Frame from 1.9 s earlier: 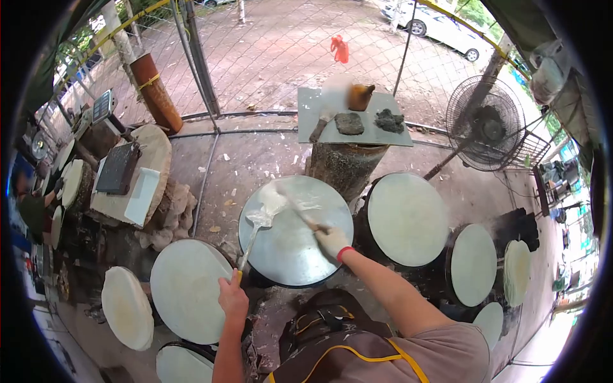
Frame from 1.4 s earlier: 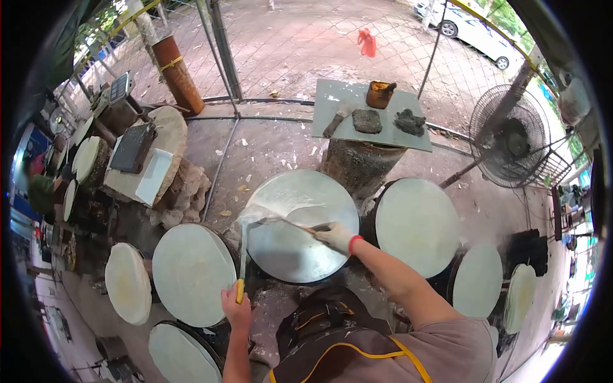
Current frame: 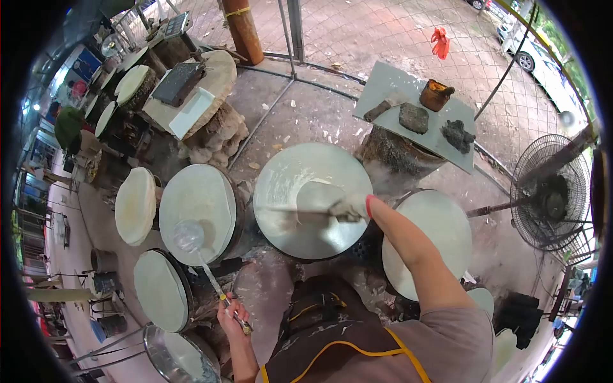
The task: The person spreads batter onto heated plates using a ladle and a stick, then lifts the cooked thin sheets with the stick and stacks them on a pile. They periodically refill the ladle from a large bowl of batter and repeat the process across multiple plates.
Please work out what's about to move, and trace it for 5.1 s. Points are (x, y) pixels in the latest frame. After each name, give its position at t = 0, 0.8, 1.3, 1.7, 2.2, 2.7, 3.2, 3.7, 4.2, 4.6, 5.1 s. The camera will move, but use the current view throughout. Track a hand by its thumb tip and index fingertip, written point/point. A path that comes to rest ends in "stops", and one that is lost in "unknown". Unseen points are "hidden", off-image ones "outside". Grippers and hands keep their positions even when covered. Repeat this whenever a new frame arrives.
metal ladle with yellow handle: (208, 272) (217, 285) (185, 300) (183, 304) (204, 314) (260, 333) (257, 322) (246, 312) (254, 305) (272, 303) (276, 305)
long flat wooden spreading stick: (311, 212) (329, 246) (267, 265) (282, 275) (292, 288) (356, 265) (369, 218) (341, 246) (339, 249) (351, 226) (346, 236)
left hand: (232, 302)/(230, 295) (234, 319)/(235, 310) (190, 334)/(194, 331) (184, 335)/(191, 337) (210, 347)/(214, 343) (269, 367)/(273, 361) (265, 358)/(268, 353) (247, 343)/(251, 339) (253, 338)/(256, 330) (272, 336)/(274, 328) (279, 329)/(280, 332)
right hand: (332, 215)/(336, 218) (350, 254)/(347, 251) (262, 271)/(263, 269) (274, 279)/(277, 276) (292, 296)/(295, 291) (357, 275)/(357, 272) (369, 232)/(374, 226) (343, 256)/(346, 248) (337, 257)/(338, 251) (349, 233)/(352, 228) (347, 243)/(346, 236)

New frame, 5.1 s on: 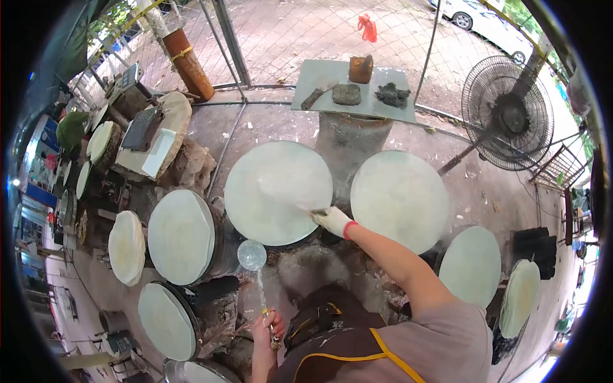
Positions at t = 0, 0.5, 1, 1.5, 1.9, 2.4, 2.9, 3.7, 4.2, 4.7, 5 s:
metal ladle with yellow handle: (261, 286) (258, 249) (248, 272) (193, 349) (165, 382) outside outside (155, 354) (153, 353) (160, 375) outside
long flat wooden spreading stick: (312, 211) (340, 232) (315, 233) (256, 260) (154, 286) (136, 302) (124, 301) (190, 202) (186, 204) (73, 254) (79, 256)
thin round cooked sheet: (166, 322) (166, 322) (166, 322) (166, 322) (166, 322) (154, 328) (146, 330) (179, 239) (175, 239) (109, 270) (132, 276)
thin round cooked sheet: (180, 237) (180, 237) (180, 237) (180, 237) (180, 237) (180, 237) (180, 237) (178, 240) (177, 242) (107, 275) (130, 279)
left hand: (270, 310)/(272, 313) (278, 270)/(274, 273) (259, 294)/(262, 302) (208, 363)/(209, 366) outside outside outside (166, 367)/(166, 367) (162, 362)/(162, 360) outside/(171, 380) outside
right hand: (314, 216)/(313, 212) (337, 237)/(335, 234) (319, 239)/(317, 230) (270, 276)/(272, 267) (160, 298)/(169, 293) (147, 320)/(152, 316) (125, 311)/(129, 310) (189, 216)/(198, 212) (181, 212)/(186, 215) (88, 272)/(89, 259) (92, 259)/(92, 253)

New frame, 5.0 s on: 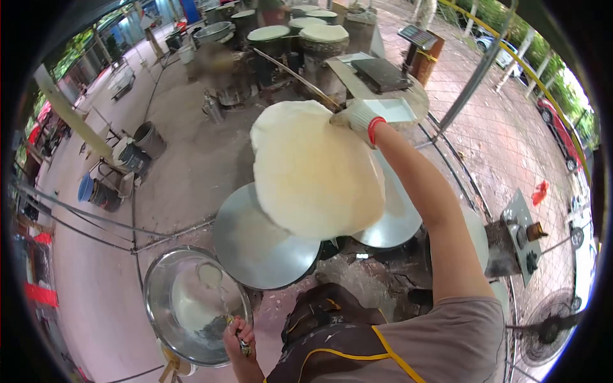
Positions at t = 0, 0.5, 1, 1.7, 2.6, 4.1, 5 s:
metal ladle with yellow handle: (224, 304) (215, 303) (205, 329) (214, 330) (198, 308) (371, 260) (382, 174)
long flat wooden spreading stick: (314, 88) (282, 146) (258, 174) (225, 308) (218, 302) (405, 285) (414, 220)
thin round cooked sheet: (317, 172) (294, 118) (296, 134) stops
left hand: (233, 320)/(236, 318) (227, 316)/(231, 322) (216, 339)/(220, 343) (231, 343)/(230, 344) (209, 319)/(211, 320) (362, 284)/(359, 287) (366, 196)/(365, 189)
right hand: (335, 116)/(336, 111) (296, 142)/(295, 142) (274, 188)/(271, 174) (226, 308)/(231, 304) (218, 304)/(222, 304) (417, 299)/(411, 287) (413, 231)/(414, 228)

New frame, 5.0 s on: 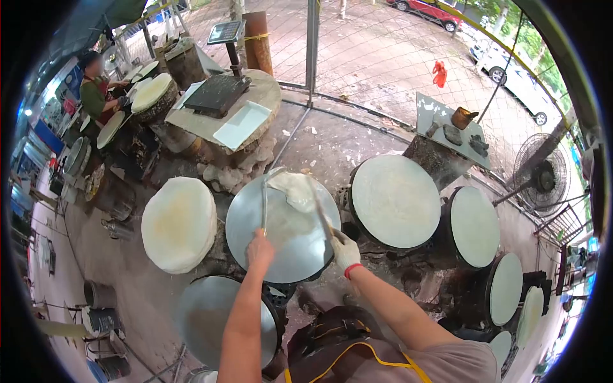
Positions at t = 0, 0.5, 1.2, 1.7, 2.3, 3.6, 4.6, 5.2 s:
metal ladle with yellow handle: (264, 209) (247, 221) (233, 248) (237, 280) (240, 292) (267, 305) outside (289, 368)
long flat wooden spreading stick: (328, 226) (300, 223) (281, 226) (297, 207) (302, 234) (339, 253) (310, 298) (339, 284)
left hand: (266, 241)/(261, 235) (244, 258)/(237, 241) (227, 292)/(221, 271) (248, 323)/(235, 308) (271, 317)/(268, 317) (297, 341)/(288, 337) outside outside/(314, 379)
right hand: (334, 238)/(334, 231) (306, 237)/(307, 232) (289, 235)/(289, 231) (306, 216)/(303, 215) (319, 227)/(321, 233) (348, 260)/(342, 260) (310, 306)/(313, 301) (348, 293)/(346, 286)

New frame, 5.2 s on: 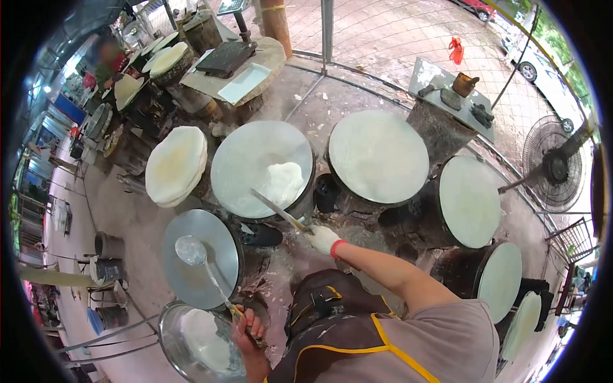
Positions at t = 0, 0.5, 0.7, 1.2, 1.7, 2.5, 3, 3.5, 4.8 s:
metal ladle with yellow handle: (217, 286) (234, 269) (233, 269) (235, 264) (264, 255) (250, 213) (226, 250) (191, 251) (161, 280)
long flat wooden spreading stick: (298, 224) (315, 202) (305, 158) (304, 179) (305, 175) (296, 199) (303, 208) (237, 238) (193, 260)
left hand: (240, 317)/(240, 307) (260, 305)/(258, 295) (251, 303)/(249, 292) (250, 297)/(248, 287) (277, 283)/(275, 276) (261, 225)/(262, 224) (241, 268)/(242, 267) (208, 274)/(202, 270) (172, 310)/(161, 296)
right hand: (305, 234)/(307, 229) (325, 215)/(327, 210) (305, 166)/(308, 165) (306, 189)/(307, 184) (301, 173)/(300, 172) (308, 207)/(308, 206) (308, 216)/(304, 209) (244, 250)/(243, 239) (197, 266)/(199, 259)

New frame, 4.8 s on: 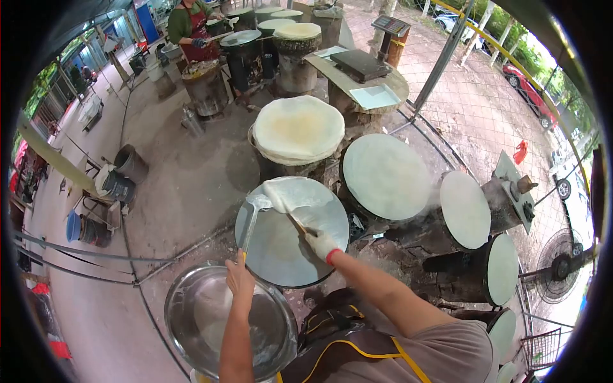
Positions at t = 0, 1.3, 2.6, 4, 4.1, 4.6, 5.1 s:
metal ladle with yellow handle: (249, 233) (240, 330) (300, 362) outside outside outside (333, 352)
long flat wooden spreading stick: (302, 228) (292, 218) (316, 236) (306, 308) (311, 304) (349, 291) (364, 269)
left hand: (244, 272)/(238, 251) (250, 335)/(254, 336) (307, 362)/(309, 365) outside outside outside (344, 367)/(344, 360)
right hand: (307, 236)/(308, 230) (309, 218)/(304, 219) (329, 230)/(327, 233) (303, 313)/(304, 309) (310, 310)/(311, 309) (347, 297)/(344, 296) (375, 276)/(370, 271)

